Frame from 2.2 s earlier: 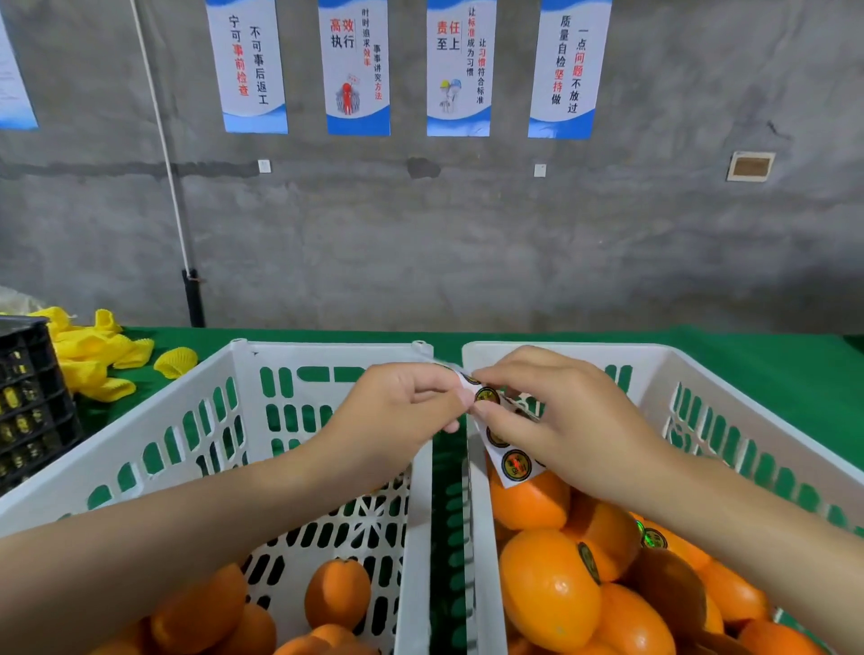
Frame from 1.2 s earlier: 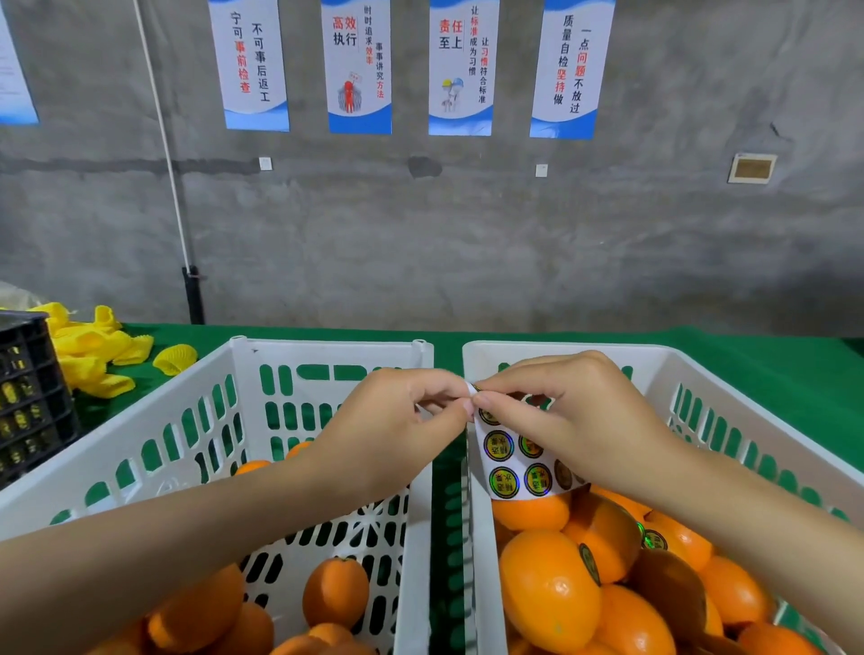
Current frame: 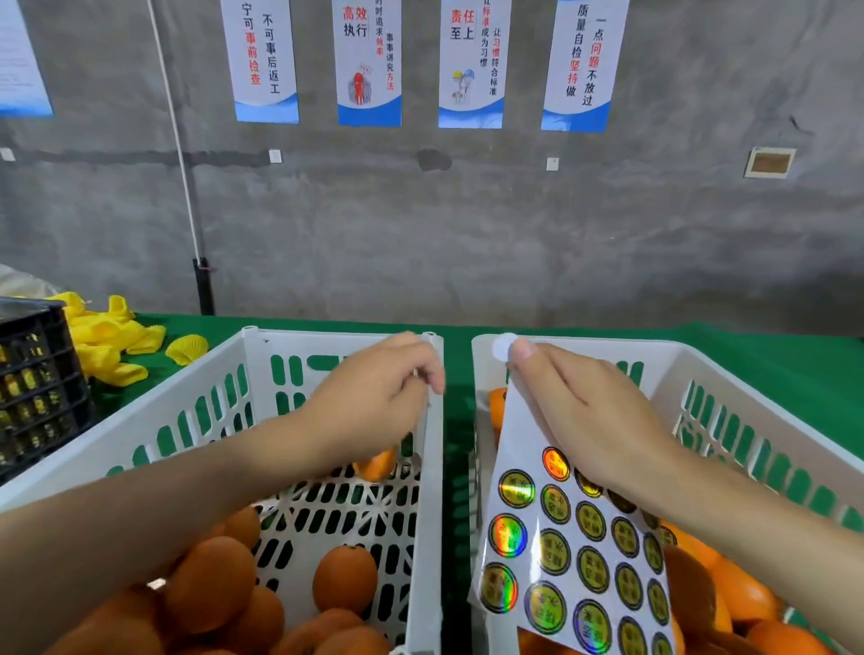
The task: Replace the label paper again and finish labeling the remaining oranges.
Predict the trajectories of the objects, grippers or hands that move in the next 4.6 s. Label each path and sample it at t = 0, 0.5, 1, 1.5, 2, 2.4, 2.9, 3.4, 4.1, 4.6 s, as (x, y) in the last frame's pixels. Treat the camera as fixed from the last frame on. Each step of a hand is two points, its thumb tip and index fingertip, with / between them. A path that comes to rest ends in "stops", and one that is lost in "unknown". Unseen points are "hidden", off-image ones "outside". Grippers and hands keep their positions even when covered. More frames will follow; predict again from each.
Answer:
sheet of round holographic stickers: (574, 527) (579, 534) (580, 522) (586, 511) (592, 522) (606, 532) (607, 535) (581, 490) (562, 508) (491, 404)
orange: (344, 579) (344, 579) (412, 330) (454, 382) (455, 371) (445, 363) (450, 368) (511, 401) (502, 398) hidden
round holographic sticker: (506, 347) (486, 380) (509, 358) (499, 366) (488, 373) (475, 354) (478, 360) hidden hidden hidden
left hand: (419, 375)/(445, 397) (364, 559)/(385, 547) (450, 338)/(423, 293) (497, 397)/(469, 339) (503, 411)/(472, 320) (492, 386)/(455, 317) (491, 391)/(460, 322) (506, 434)/(528, 368) (534, 444)/(552, 461) (467, 355)/(492, 364)
right hand: (532, 340)/(526, 397) (505, 371)/(487, 374) (524, 348)/(523, 337) (502, 361)/(518, 341) (489, 386)/(505, 382) (494, 382)/(466, 352) (495, 389)/(461, 342) (633, 261)/(540, 327) (540, 313)/(540, 367) (500, 370)/(497, 353)

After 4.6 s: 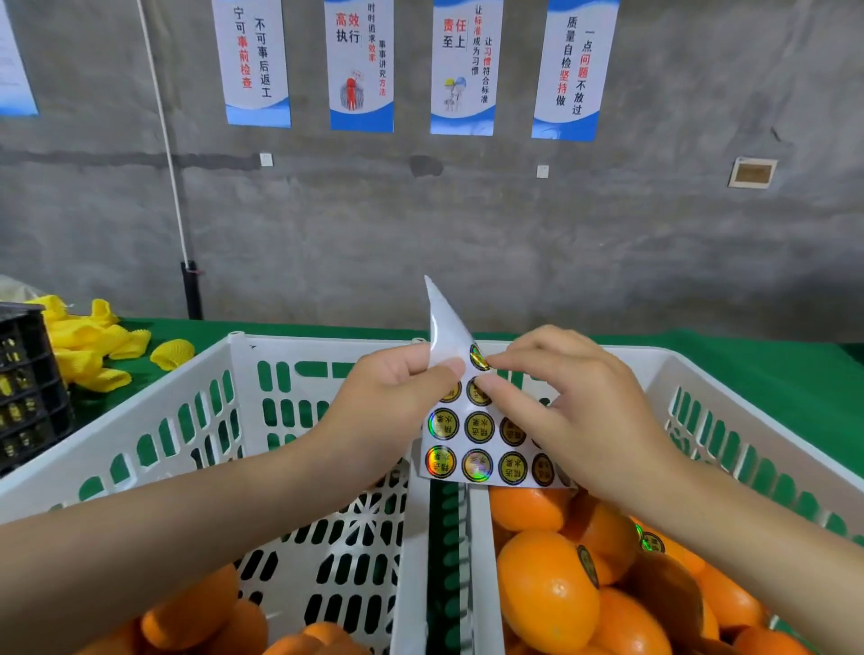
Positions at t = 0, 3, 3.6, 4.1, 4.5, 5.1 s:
sheet of round holographic stickers: (479, 412) (554, 557) (551, 542) (546, 542) stops
orange: hidden (374, 447) (443, 398) (449, 408) (444, 402) (447, 400)
round holographic sticker: (479, 357) (479, 380) (494, 362) (475, 382) (464, 372) (469, 370)
left hand: (455, 362)/(480, 371) (387, 435)/(377, 449) (461, 362)/(450, 423) (463, 375)/(453, 424) (457, 357)/(446, 435) (457, 349)/(444, 447)
right hand: (488, 377)/(485, 360) (492, 374)/(483, 355) (507, 354)/(499, 347) (473, 388)/(483, 389) (479, 399)/(452, 363) (492, 390)/(465, 386)

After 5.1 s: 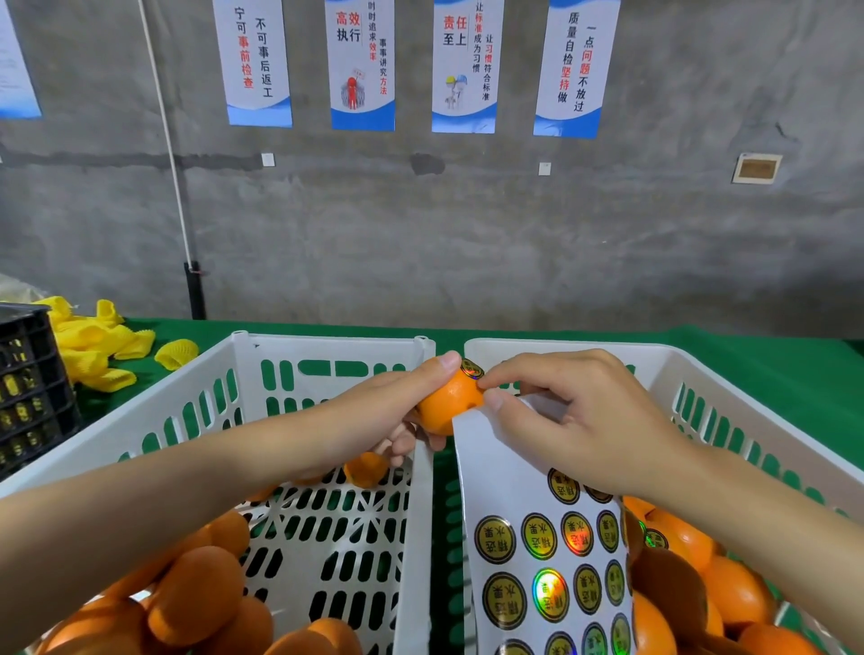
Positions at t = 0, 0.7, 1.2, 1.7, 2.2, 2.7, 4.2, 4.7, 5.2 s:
sheet of round holographic stickers: (543, 537) (538, 523) (543, 508) (511, 429) (493, 427) (493, 437) (540, 539) stops
orange: (450, 397) (496, 377) hidden hidden hidden hidden hidden hidden hidden
orange: (225, 533) (225, 533) (225, 533) (225, 533) (225, 533) (225, 533) (225, 533) (223, 529) (263, 479)
round holographic sticker: hidden hidden hidden (511, 361) (497, 357) (499, 359) (479, 366) (471, 378) (478, 374)
left hand: (459, 346)/(446, 444) (483, 425)/(514, 397) (481, 383)/(519, 436) (464, 378)/(477, 393) (463, 373)/(485, 369) (463, 362)/(491, 391) (359, 409)/(339, 438) (243, 543)/(251, 507) (287, 499)/(288, 461)
right hand: (494, 387)/(468, 383) (501, 378)/(476, 382) (516, 354)/(499, 364) (533, 330)/(523, 299) (490, 372)/(494, 348) (494, 370)/(481, 367) (499, 362)/(555, 426) (490, 375)/(547, 434) (497, 369)/(543, 426)

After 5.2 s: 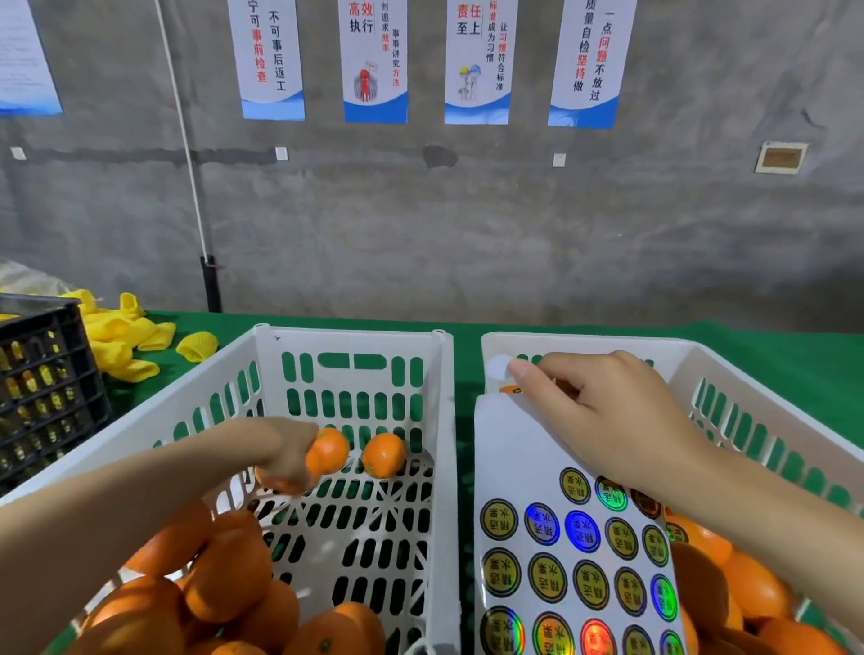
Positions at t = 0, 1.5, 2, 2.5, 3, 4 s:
sheet of round holographic stickers: (570, 529) (585, 538) (581, 535) (570, 498) (562, 479) (537, 430)
orange: (289, 467) (469, 395) (475, 394) hidden hidden hidden
round holographic sticker: (501, 367) (493, 387) (497, 383) hidden hidden hidden
left hand: (309, 487)/(309, 450) (503, 424)/(483, 367) (508, 419)/(487, 372) (513, 431)/(536, 349) (489, 353)/(503, 357) (488, 373)/(517, 370)
right hand: (521, 362)/(566, 419) (497, 399)/(490, 378) (498, 393)/(489, 419) (568, 310)/(532, 341) (571, 314)/(574, 362) (511, 370)/(501, 370)

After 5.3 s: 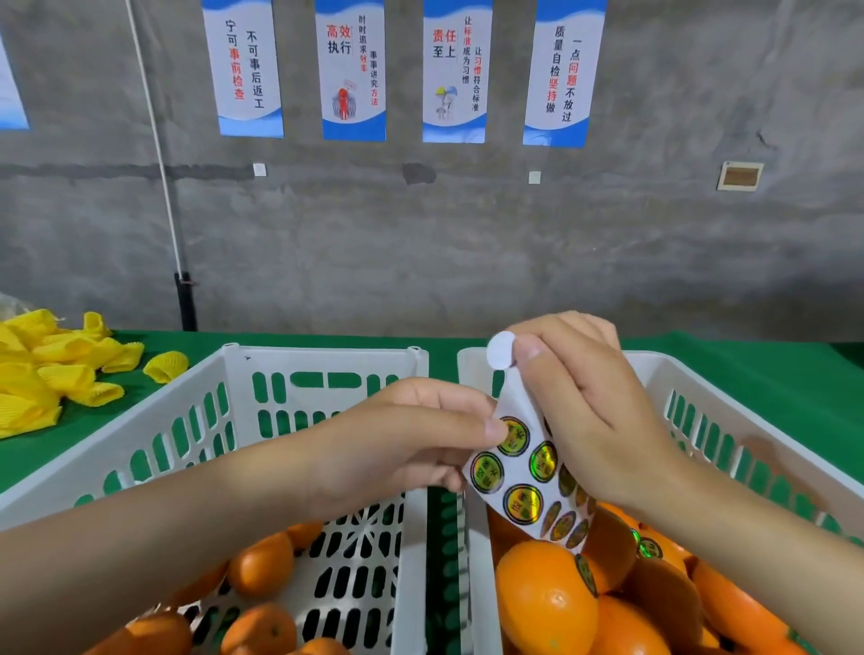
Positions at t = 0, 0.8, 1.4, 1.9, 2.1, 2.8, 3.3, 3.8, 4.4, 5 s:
sheet of round holographic stickers: (529, 462) (572, 490) (565, 496) (563, 491) (564, 505) (561, 517) (562, 521) (560, 498) (562, 457) (552, 406)
orange: hidden (311, 552) (342, 408) (428, 417) (440, 420) (452, 391) (456, 392) (464, 400) hidden hidden
round holographic sticker: (502, 350) (489, 368) (485, 401) (485, 378) (479, 387) (473, 362) (474, 368) (484, 381) hidden hidden
left hand: (500, 427)/(504, 458) (317, 566)/(291, 539) (370, 417)/(335, 393) (450, 447)/(444, 383) (462, 448)/(453, 386) (475, 411)/(461, 359) (480, 416)/(467, 354) (487, 426)/(469, 346) (501, 382)/(529, 409) (503, 321)/(511, 298)
right hand: (530, 334)/(497, 367) (508, 351)/(552, 430) (499, 378)/(543, 437) (495, 365)/(508, 392) (482, 381)/(497, 393) (493, 367)/(462, 386) (496, 368)/(458, 381) (547, 328)/(530, 408) (559, 304)/(553, 376) (596, 242)/(544, 329)

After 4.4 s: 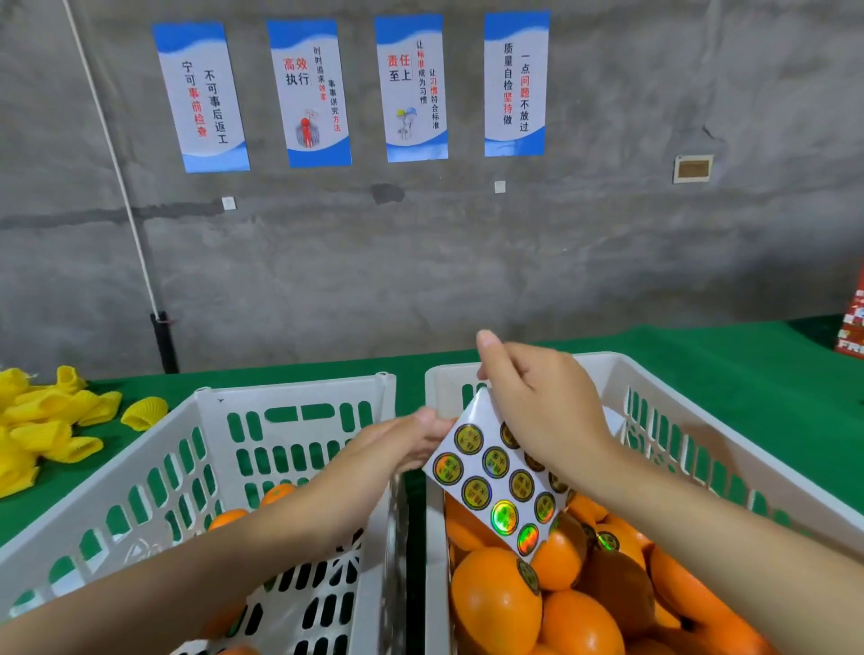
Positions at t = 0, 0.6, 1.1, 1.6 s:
sheet of round holographic stickers: (506, 470) (465, 434) outside outside
left hand: (442, 408)/(474, 429) (415, 366)/(424, 343) outside outside
right hand: (488, 332)/(497, 395) (496, 285)/(472, 358) outside outside

